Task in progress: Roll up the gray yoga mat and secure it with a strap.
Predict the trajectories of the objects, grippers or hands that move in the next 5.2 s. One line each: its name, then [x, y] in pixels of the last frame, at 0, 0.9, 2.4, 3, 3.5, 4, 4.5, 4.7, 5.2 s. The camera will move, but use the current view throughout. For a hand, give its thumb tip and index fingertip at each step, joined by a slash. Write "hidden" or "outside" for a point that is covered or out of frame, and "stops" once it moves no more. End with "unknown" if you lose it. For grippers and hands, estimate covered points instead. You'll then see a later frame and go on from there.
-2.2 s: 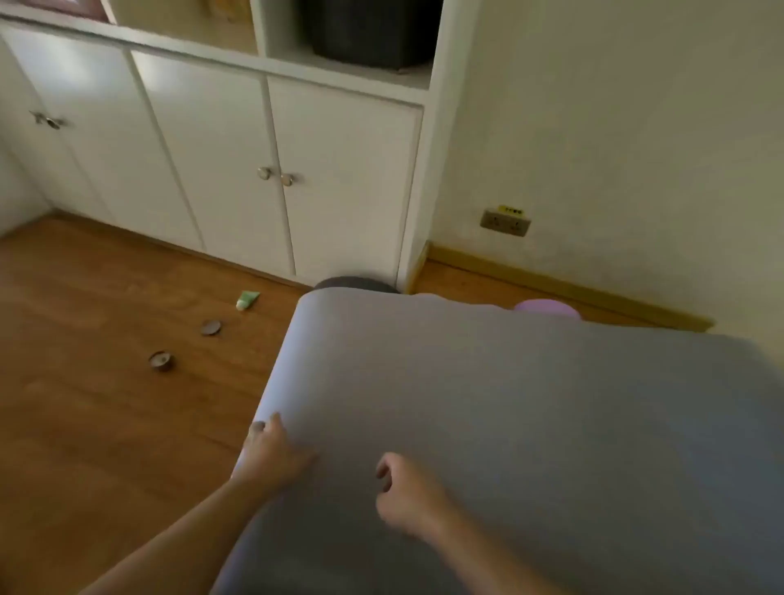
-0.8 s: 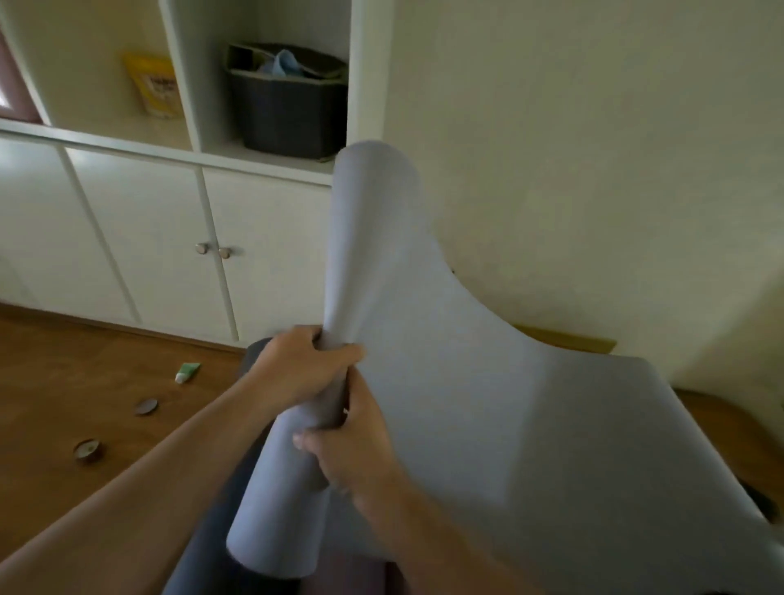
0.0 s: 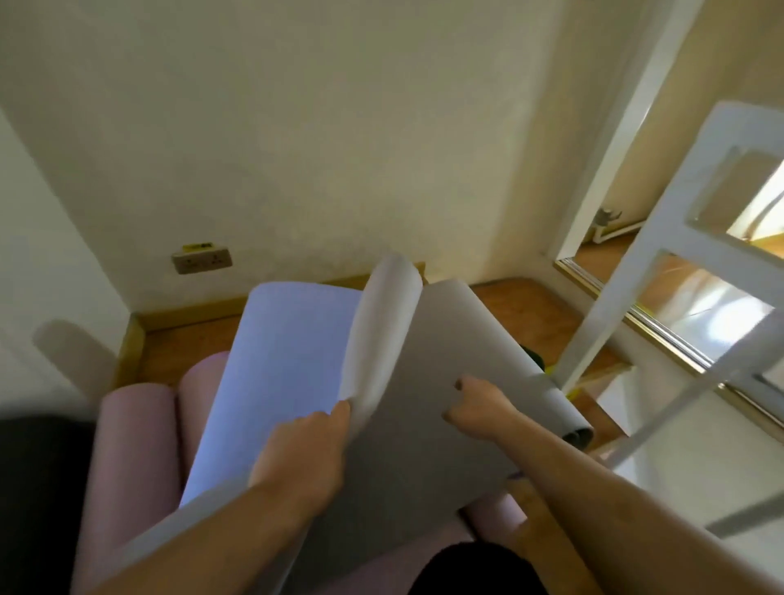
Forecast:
gray yoga mat: [398, 417] [213, 392] [62, 536] [22, 514] [210, 433] [29, 327] outside outside [58, 486]
blue yoga mat: [279, 374] [279, 374] outside outside stops
left hand: [338, 437]/[346, 405] [73, 337]/[128, 262] outside outside [56, 498]/[93, 426] outside outside outside outside/[23, 561]
right hand: [450, 413]/[457, 398] [391, 295]/[387, 267] [78, 415]/[86, 405] [6, 403]/[22, 391] [292, 462]/[342, 445] [144, 362]/[160, 296] outside outside [198, 565]/[172, 490]

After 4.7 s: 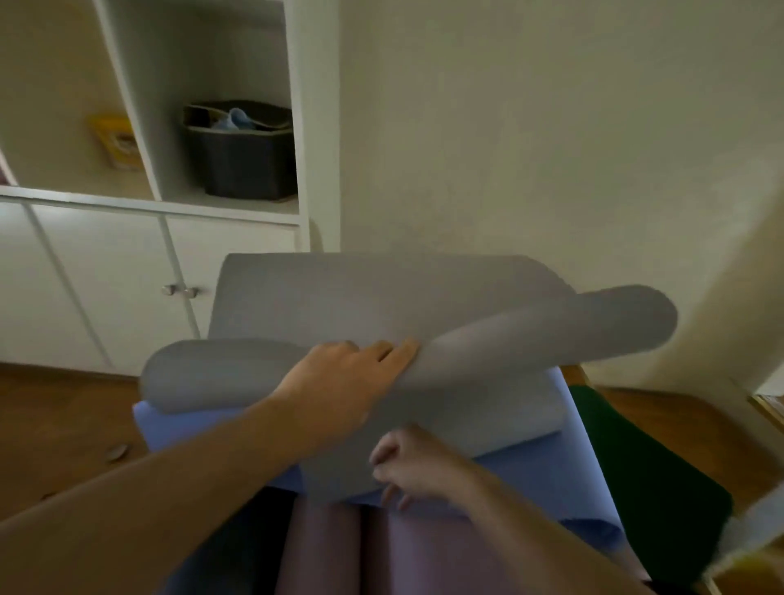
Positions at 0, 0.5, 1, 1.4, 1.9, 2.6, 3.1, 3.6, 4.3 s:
gray yoga mat: [410, 337] [398, 416] [392, 418] [397, 425] [397, 438] [388, 433] [391, 449] [392, 454] [402, 476]
left hand: [370, 386]/[417, 333] [369, 500]/[386, 448] [373, 469]/[352, 461] [391, 464]/[364, 468] [395, 492]/[362, 480] [360, 484]/[352, 484] [380, 496]/[351, 485] [377, 491]/[363, 484] [397, 539]/[380, 502]
right hand: [381, 472]/[373, 476] [458, 502]/[452, 446] [419, 473]/[440, 439] [426, 483]/[449, 465] [415, 497]/[447, 479] [432, 479]/[434, 464] [411, 496]/[430, 476] [417, 497]/[431, 489] [414, 546]/[433, 488]

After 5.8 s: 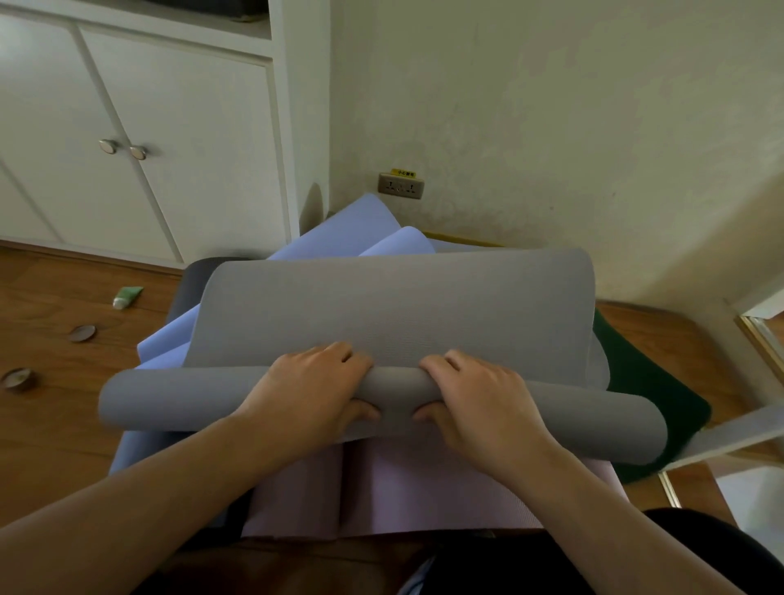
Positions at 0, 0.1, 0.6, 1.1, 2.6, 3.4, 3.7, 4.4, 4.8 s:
left hand: [380, 407]/[364, 376] [381, 404]/[365, 374] [382, 417]/[361, 383] [383, 401]/[373, 369] [380, 436]/[362, 385] [382, 425]/[364, 391] [375, 429]/[359, 382] [380, 425]/[372, 387] [378, 423]/[363, 380]
right hand: [415, 416]/[429, 386] [415, 410]/[428, 379] [417, 421]/[432, 383] [426, 412]/[431, 376] [418, 426]/[434, 387] [442, 427]/[434, 386] [450, 426]/[434, 389] [440, 428]/[426, 376] [443, 428]/[434, 387]

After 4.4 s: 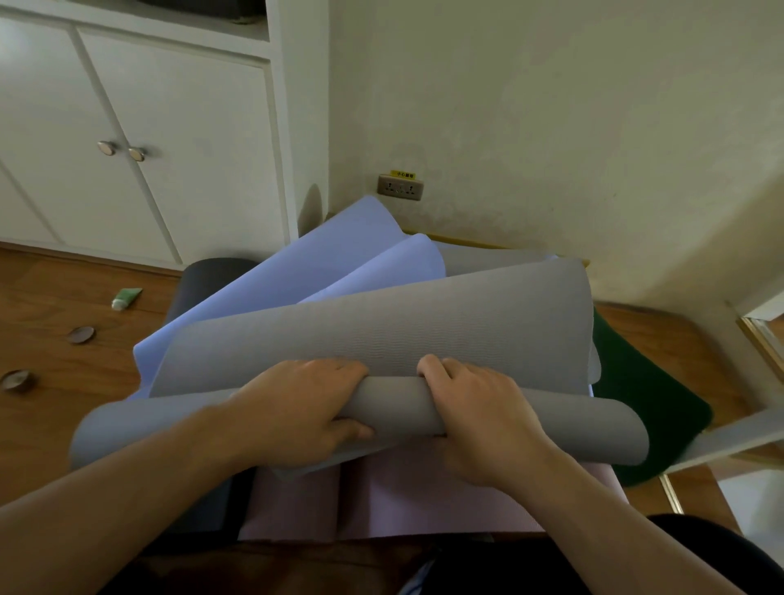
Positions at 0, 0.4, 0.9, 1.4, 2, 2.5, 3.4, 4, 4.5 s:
gray yoga mat: [392, 378] [392, 377] [388, 384] [386, 388] [384, 390] [385, 396] [384, 405] [391, 395] [394, 392]
left hand: [375, 427]/[368, 389] [374, 426]/[358, 382] [377, 411]/[372, 376] [366, 433]/[358, 396] [364, 430]/[358, 394] [342, 450]/[349, 412] [343, 457]/[354, 403] [351, 447]/[361, 379] [367, 434]/[370, 379]
right hand: [436, 431]/[423, 378] [439, 430]/[431, 389] [419, 445]/[416, 371] [429, 449]/[419, 393] [424, 467]/[419, 396] [425, 455]/[419, 401] [429, 474]/[419, 421] [427, 451]/[421, 403] [441, 458]/[432, 397]

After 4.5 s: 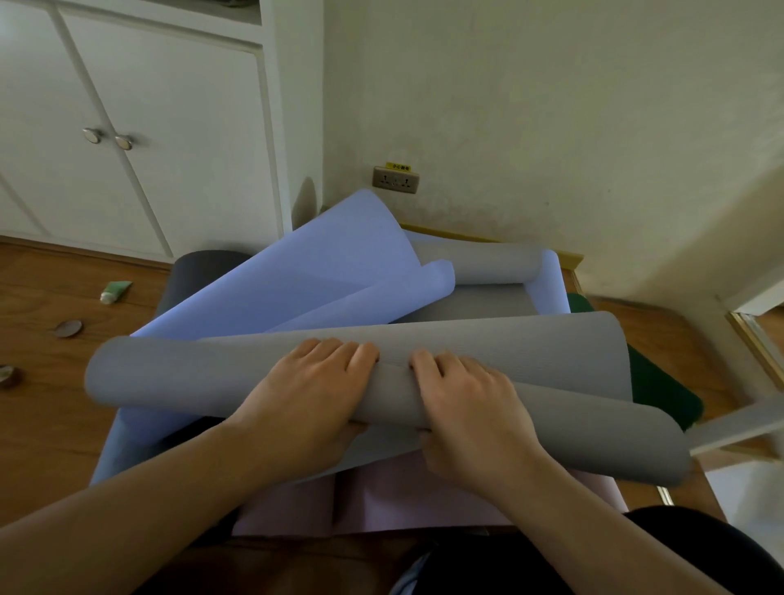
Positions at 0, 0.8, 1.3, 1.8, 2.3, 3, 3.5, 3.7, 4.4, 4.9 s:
gray yoga mat: [392, 388] [396, 391] [393, 391] [395, 389] [389, 400] [398, 397] [410, 400] [404, 403] [404, 391] [401, 380]
left hand: [364, 431]/[368, 375] [341, 429]/[363, 371] [353, 427]/[362, 376] [364, 424]/[366, 369] [370, 414]/[372, 372] [354, 445]/[361, 372] [326, 433]/[364, 363] [328, 432]/[352, 393] [326, 417]/[363, 359] [312, 392]/[355, 324]
right hand: [439, 454]/[430, 393] [427, 445]/[429, 392] [430, 443]/[430, 388] [431, 431]/[426, 369] [445, 445]/[427, 374] [431, 424]/[431, 376] [415, 432]/[436, 381] [421, 443]/[426, 370] [449, 437]/[451, 358] [428, 414]/[447, 369]

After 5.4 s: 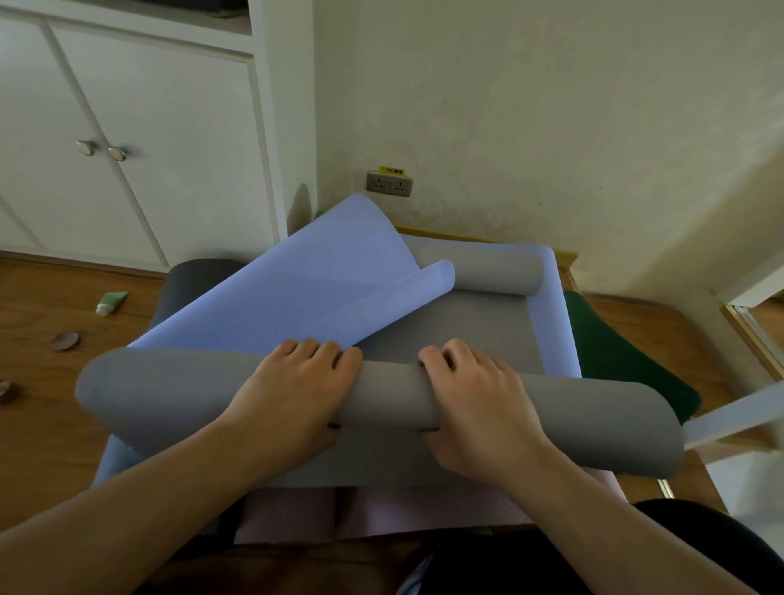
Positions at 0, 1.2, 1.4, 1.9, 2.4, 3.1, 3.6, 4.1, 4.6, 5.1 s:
left hand: [319, 436]/[336, 380] [332, 426]/[350, 354] [324, 417]/[351, 351] [328, 406]/[355, 339] [335, 424]/[363, 348] [325, 414]/[355, 345] [330, 430]/[354, 358] [348, 440]/[359, 351] [361, 429]/[365, 355] [386, 421]/[355, 357]
right hand: [432, 440]/[432, 375] [439, 437]/[433, 376] [427, 445]/[426, 357] [440, 429]/[437, 365] [431, 439]/[432, 375] [413, 439]/[422, 366] [417, 436]/[421, 375] [426, 438]/[418, 372] [430, 435]/[418, 368] [409, 436]/[404, 346]

